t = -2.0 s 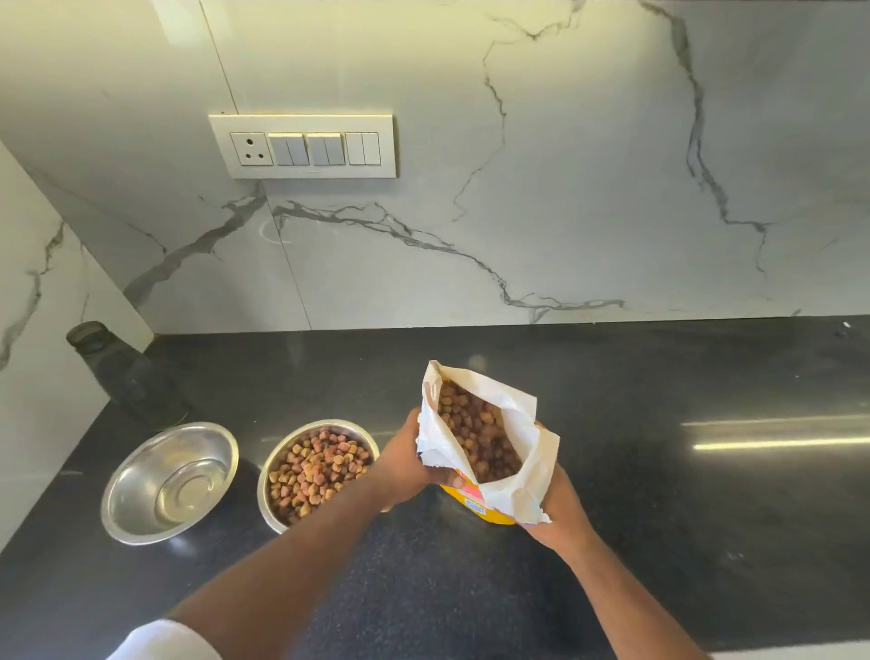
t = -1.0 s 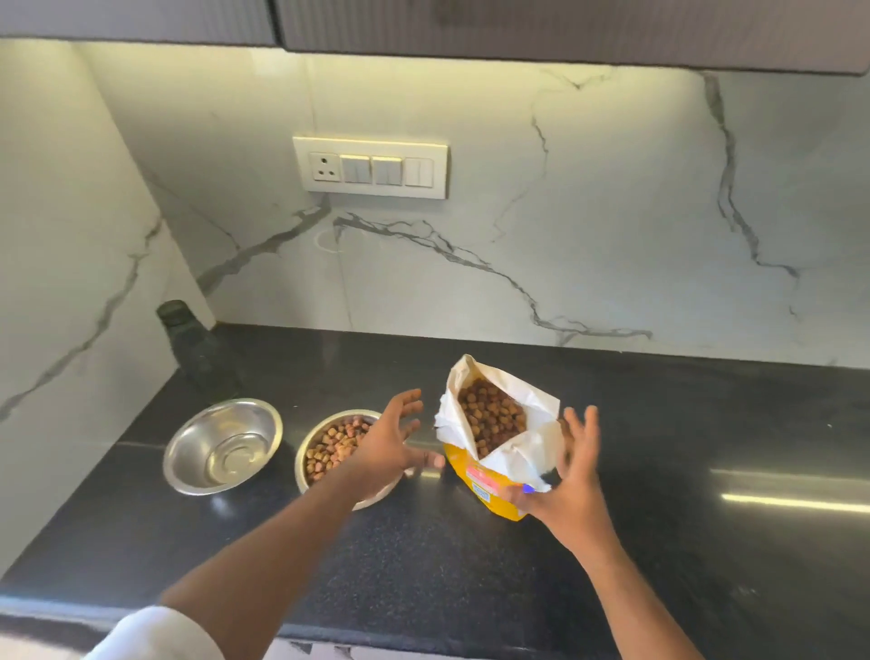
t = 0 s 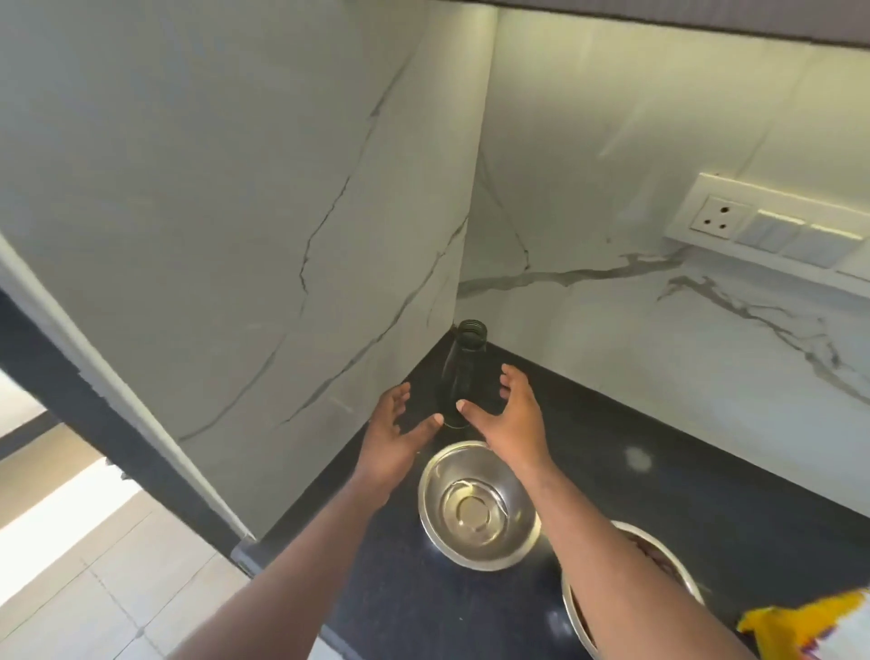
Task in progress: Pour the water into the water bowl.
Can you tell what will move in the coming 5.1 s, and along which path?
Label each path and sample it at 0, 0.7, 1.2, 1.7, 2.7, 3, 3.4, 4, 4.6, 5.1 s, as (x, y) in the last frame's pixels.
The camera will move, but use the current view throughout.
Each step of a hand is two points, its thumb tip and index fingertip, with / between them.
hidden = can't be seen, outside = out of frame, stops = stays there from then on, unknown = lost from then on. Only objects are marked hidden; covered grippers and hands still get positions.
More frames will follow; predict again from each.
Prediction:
dark translucent water bottle: (465, 374) (466, 372) (545, 397) (576, 453) (589, 474) (586, 471) (587, 464) (589, 457) (591, 452) (592, 448)
left hand: (442, 416)/(410, 383) (440, 412)/(418, 382) (456, 441)/(434, 422) (438, 493)/(420, 473) (446, 512)/(424, 480) (445, 507)/(419, 474) stops
right hand: (457, 405)/(503, 366) (436, 383)/(473, 360) (516, 417)/(551, 380) (559, 491)/(579, 436) (587, 513)/(570, 447) (591, 512)/(568, 450) (594, 502)/(565, 442) (594, 493)/(564, 433) (593, 493)/(568, 430) (597, 488)/(567, 423)

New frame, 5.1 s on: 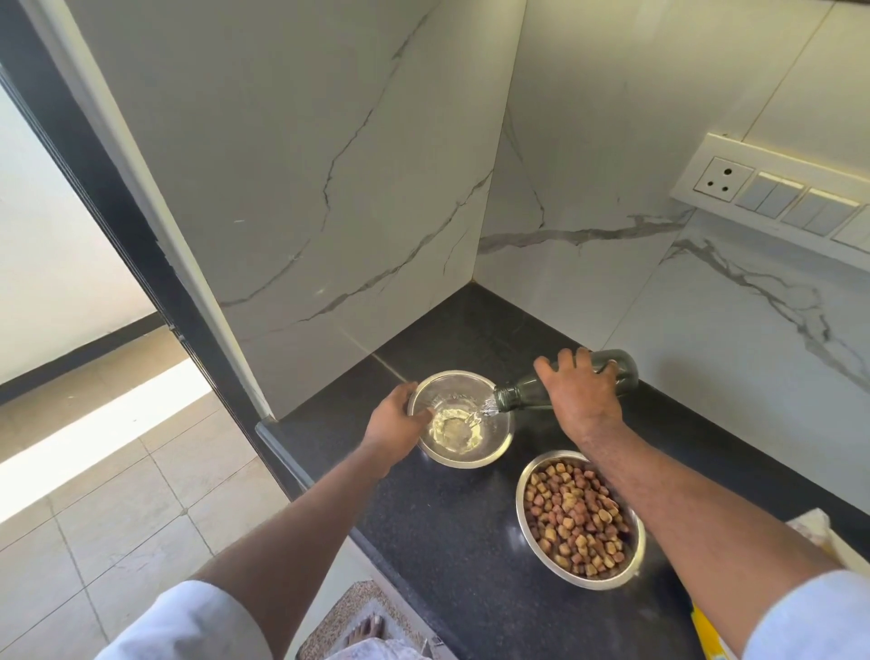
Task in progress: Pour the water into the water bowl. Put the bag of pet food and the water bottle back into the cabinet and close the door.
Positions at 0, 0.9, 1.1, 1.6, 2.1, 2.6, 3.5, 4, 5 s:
dark translucent water bottle: (565, 384) (564, 378) (565, 378) (564, 376) (544, 379) (513, 334) (486, 323) (485, 325) (483, 339)
left hand: (427, 410)/(413, 383) (427, 409)/(416, 385) (427, 408)/(415, 384) (429, 405)/(414, 382) (429, 397)/(415, 377) (420, 376)/(406, 361) (431, 352)/(423, 340) (434, 354)/(427, 341) (471, 267)/(463, 252)
right hand: (563, 416)/(546, 359) (561, 413)/(542, 356) (560, 416)/(543, 356) (558, 413)/(542, 354) (531, 409)/(531, 350) (490, 356)/(520, 319) (459, 333)/(495, 310) (460, 333)/(498, 313) (509, 283)/(577, 258)

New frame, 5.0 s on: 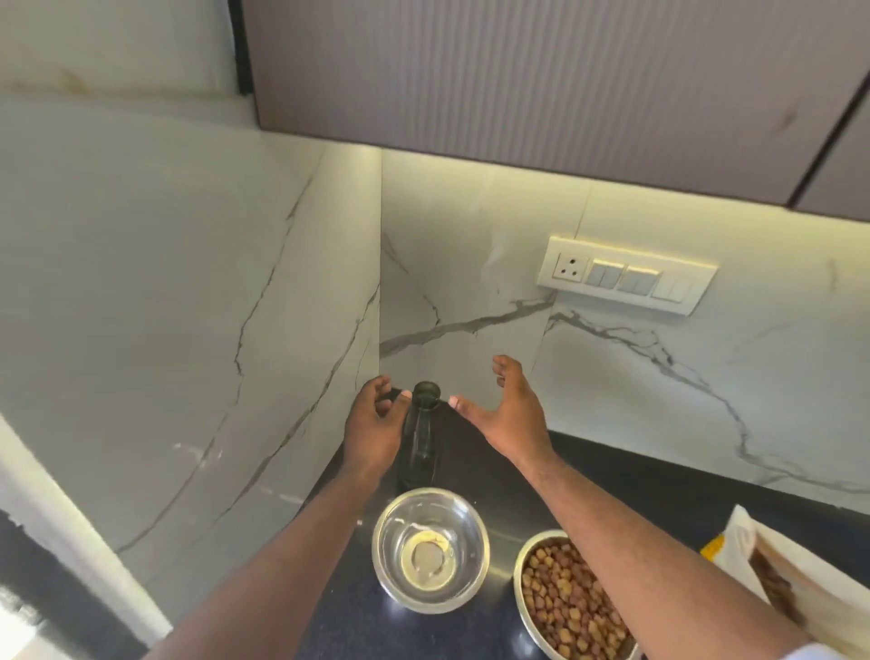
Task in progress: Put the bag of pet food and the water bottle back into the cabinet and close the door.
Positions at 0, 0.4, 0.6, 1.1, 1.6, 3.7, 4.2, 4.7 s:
brown cabinet door labeled WS 19: (544, 84) (544, 84) (544, 84) outside outside hidden hidden hidden
left hand: (405, 391)/(388, 376) (486, 248)/(476, 235) (536, 189)/(558, 190) (611, 155)/(652, 189) (659, 149)/(658, 187) unknown
right hand: (449, 398)/(495, 357) (543, 287)/(600, 224) (602, 246)/(646, 193) (696, 208)/(714, 163) (867, 105)/outside unknown

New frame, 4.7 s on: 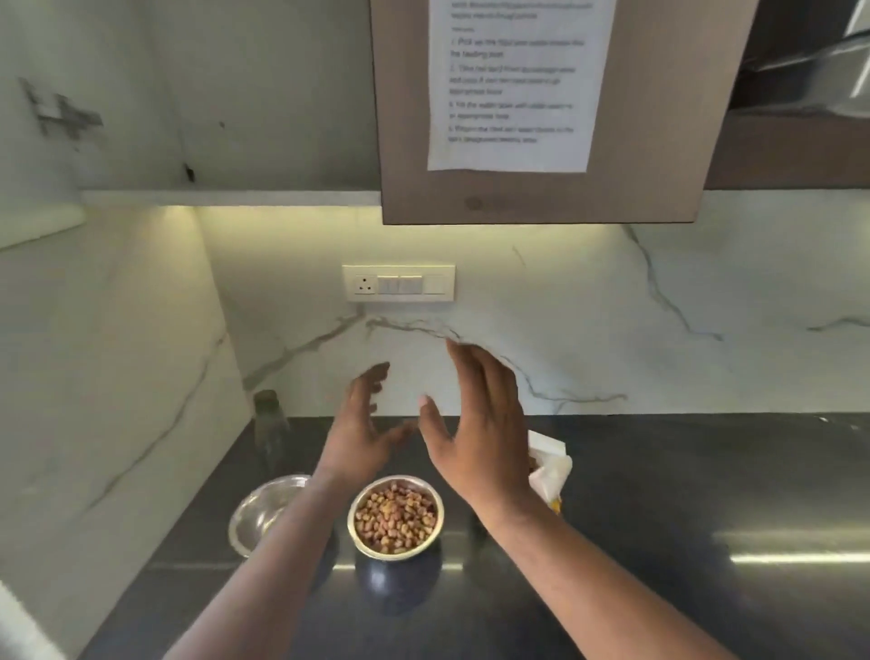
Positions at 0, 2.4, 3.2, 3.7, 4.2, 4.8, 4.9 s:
yellow pet food bag: (546, 472) hidden (300, 91) (326, 113) (319, 112) (330, 118) (330, 118)

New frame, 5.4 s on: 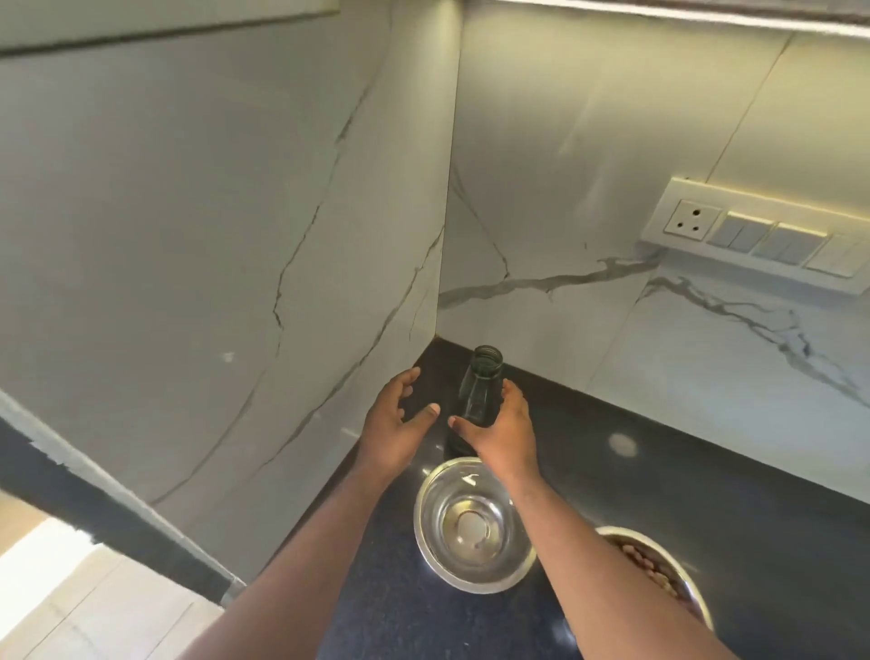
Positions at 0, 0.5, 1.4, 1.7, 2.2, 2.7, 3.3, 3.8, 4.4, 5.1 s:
dark translucent water bottle: (476, 400) (481, 393) hidden hidden outside hidden hidden hidden hidden hidden
left hand: (435, 408)/(416, 370) (444, 392)/(428, 356) outside outside outside outside unknown
right hand: (442, 419)/(497, 383) (458, 404)/(494, 376) unknown

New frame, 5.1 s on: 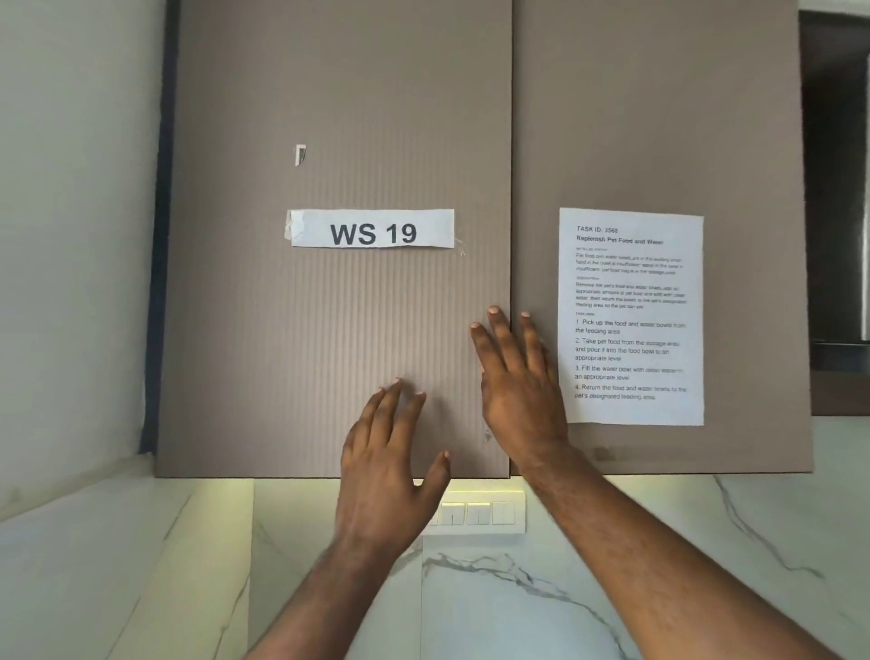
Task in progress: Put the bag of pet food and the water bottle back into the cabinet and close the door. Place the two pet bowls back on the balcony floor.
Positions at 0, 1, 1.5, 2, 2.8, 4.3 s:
brown cabinet door labeled WS 19: (340, 238) (333, 332) (333, 332) hidden hidden hidden
left hand: (443, 451)/(418, 390) (348, 629)/(343, 578) outside outside outside unknown
right hand: (492, 374)/(483, 323) (483, 547)/(507, 495) outside outside outside unknown

